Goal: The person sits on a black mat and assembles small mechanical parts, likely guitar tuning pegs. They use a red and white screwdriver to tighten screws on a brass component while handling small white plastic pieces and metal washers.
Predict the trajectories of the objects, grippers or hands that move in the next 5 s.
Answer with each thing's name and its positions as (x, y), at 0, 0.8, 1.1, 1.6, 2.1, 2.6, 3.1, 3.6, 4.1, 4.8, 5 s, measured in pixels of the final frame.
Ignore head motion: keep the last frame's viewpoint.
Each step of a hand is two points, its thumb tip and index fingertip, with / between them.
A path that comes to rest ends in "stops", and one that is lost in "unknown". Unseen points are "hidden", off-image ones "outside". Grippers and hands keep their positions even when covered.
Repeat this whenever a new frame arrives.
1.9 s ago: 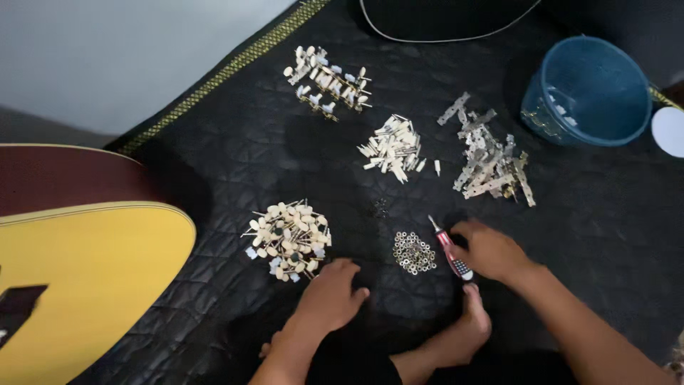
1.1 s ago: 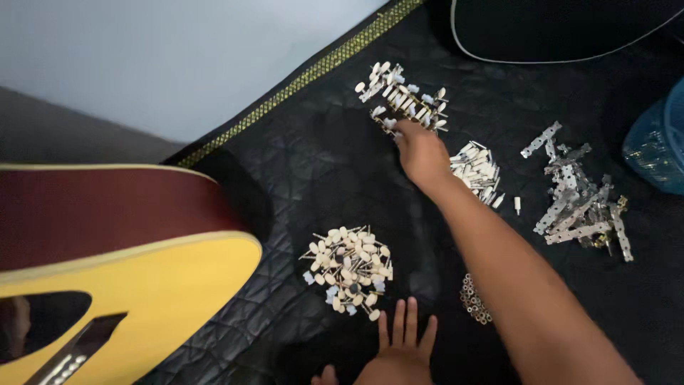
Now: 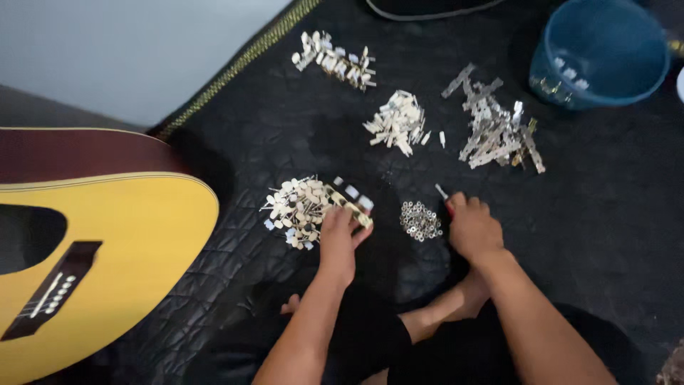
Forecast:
red and white flag-pattern screwdriver: (450, 206) (399, 228) (400, 224) (398, 224) (399, 225) (406, 227) (404, 232) (398, 220) (415, 197) (418, 193) (420, 191)
brass tuner strip with three pale blue knobs: (349, 205) (350, 183) (355, 185) (353, 183) (355, 190) (364, 193) (364, 196) (357, 194) (374, 199) stops
left hand: (354, 209)/(356, 210) (357, 190)/(357, 189) (360, 192)/(362, 190) (360, 192)/(359, 189) (367, 196)/(369, 183) (367, 203)/(372, 207) (367, 207)/(372, 208) (364, 205)/(368, 192) (386, 213)/(393, 203) (389, 216)/(396, 206) (388, 217)/(396, 211)
right hand: (453, 223)/(458, 208) (407, 251)/(404, 225) (408, 243)/(403, 217) (406, 242)/(402, 217) (404, 242)/(406, 215) (411, 236)/(406, 220) (408, 243)/(404, 224) (399, 231)/(396, 216) (425, 210)/(443, 179) (437, 200)/(443, 182) (441, 199)/(443, 183)

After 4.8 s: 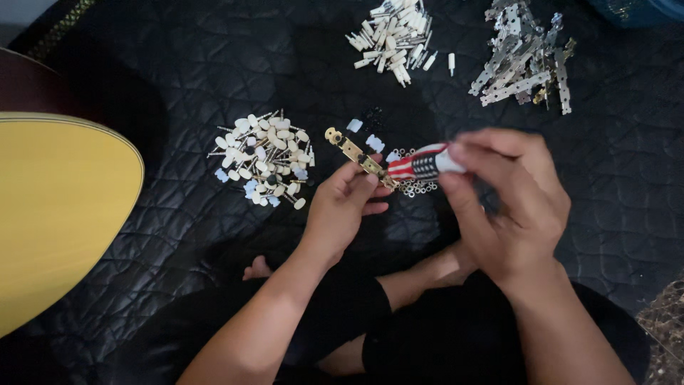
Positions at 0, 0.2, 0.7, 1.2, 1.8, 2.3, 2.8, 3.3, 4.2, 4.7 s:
red and white flag-pattern screwdriver: (419, 166) (421, 163) (427, 160) (427, 163) (418, 162) (421, 161) (421, 161) (422, 162) (420, 164) (403, 172)
right hand: (447, 173)/(460, 145) (453, 170)/(460, 147) (460, 167)/(475, 137) (461, 173)/(468, 150) (448, 176)/(467, 144) (452, 172)/(461, 151) (452, 172)/(475, 149) (451, 172)/(465, 155) (450, 174)/(465, 154) (436, 183)/(446, 157)

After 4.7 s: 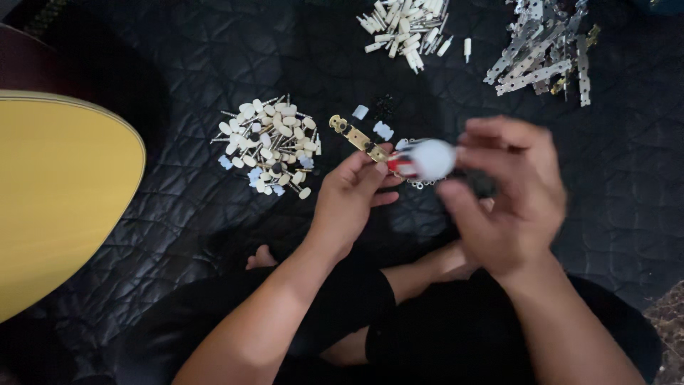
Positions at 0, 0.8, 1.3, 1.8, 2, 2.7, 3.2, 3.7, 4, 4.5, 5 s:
red and white flag-pattern screwdriver: (417, 163) (286, 154) (357, 148) (467, 139) (460, 149) (428, 175) (431, 172) (437, 164) (439, 155) (436, 152) (431, 153)
brass tuner strip with three pale blue knobs: (364, 142) (339, 119) (286, 95) (340, 117) (349, 125) (348, 125) (350, 127) (367, 142) stops
left hand: (382, 166)/(392, 154) (355, 142)/(360, 122) (304, 112)/(314, 106) (352, 137)/(361, 119) (363, 141)/(374, 133) (364, 144)/(370, 123) (364, 148)/(370, 131) (380, 160)/(390, 148) (378, 160)/(389, 154) stops
right hand: (454, 176)/(468, 149) (403, 176)/(400, 166) (317, 179)/(320, 182) (469, 176)/(477, 135) (476, 178)/(474, 135) (445, 197)/(432, 164) (441, 195)/(444, 157) (456, 181)/(481, 146) (469, 171)/(479, 146) stops

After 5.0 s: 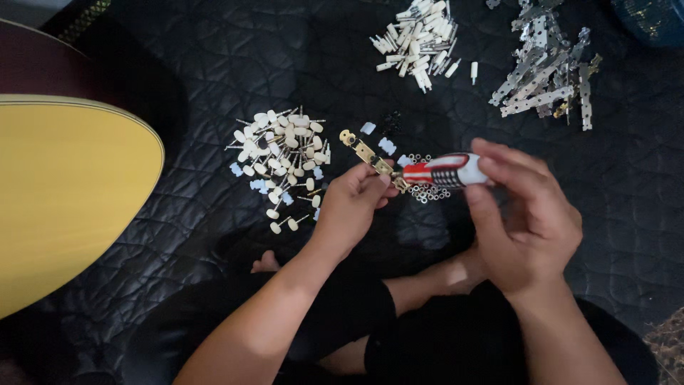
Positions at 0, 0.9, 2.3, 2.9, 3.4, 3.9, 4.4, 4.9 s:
right hand: (471, 186)/(483, 168) (470, 187)/(488, 163) (462, 186)/(476, 169) (464, 180)/(475, 165) (473, 184)/(482, 163) (464, 185)/(476, 168) (458, 187)/(470, 173) (457, 188)/(475, 171)

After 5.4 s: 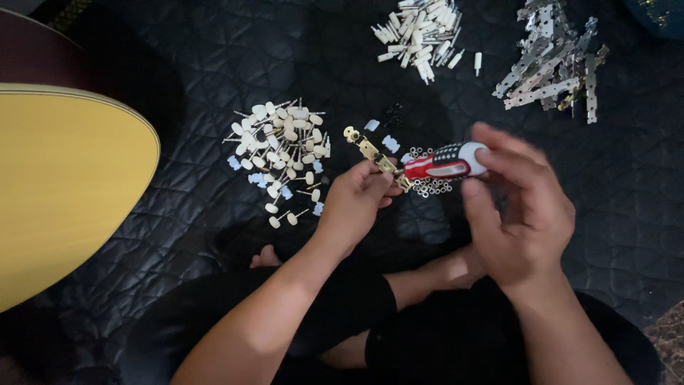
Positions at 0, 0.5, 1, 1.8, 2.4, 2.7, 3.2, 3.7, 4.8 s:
right hand: (468, 178)/(482, 154) (468, 179)/(477, 165) (463, 179)/(481, 161) (475, 177)/(489, 155) (458, 178)/(473, 161) (449, 178)/(465, 159) (456, 177)/(465, 153) (457, 178)/(465, 159) (455, 179)/(462, 160)

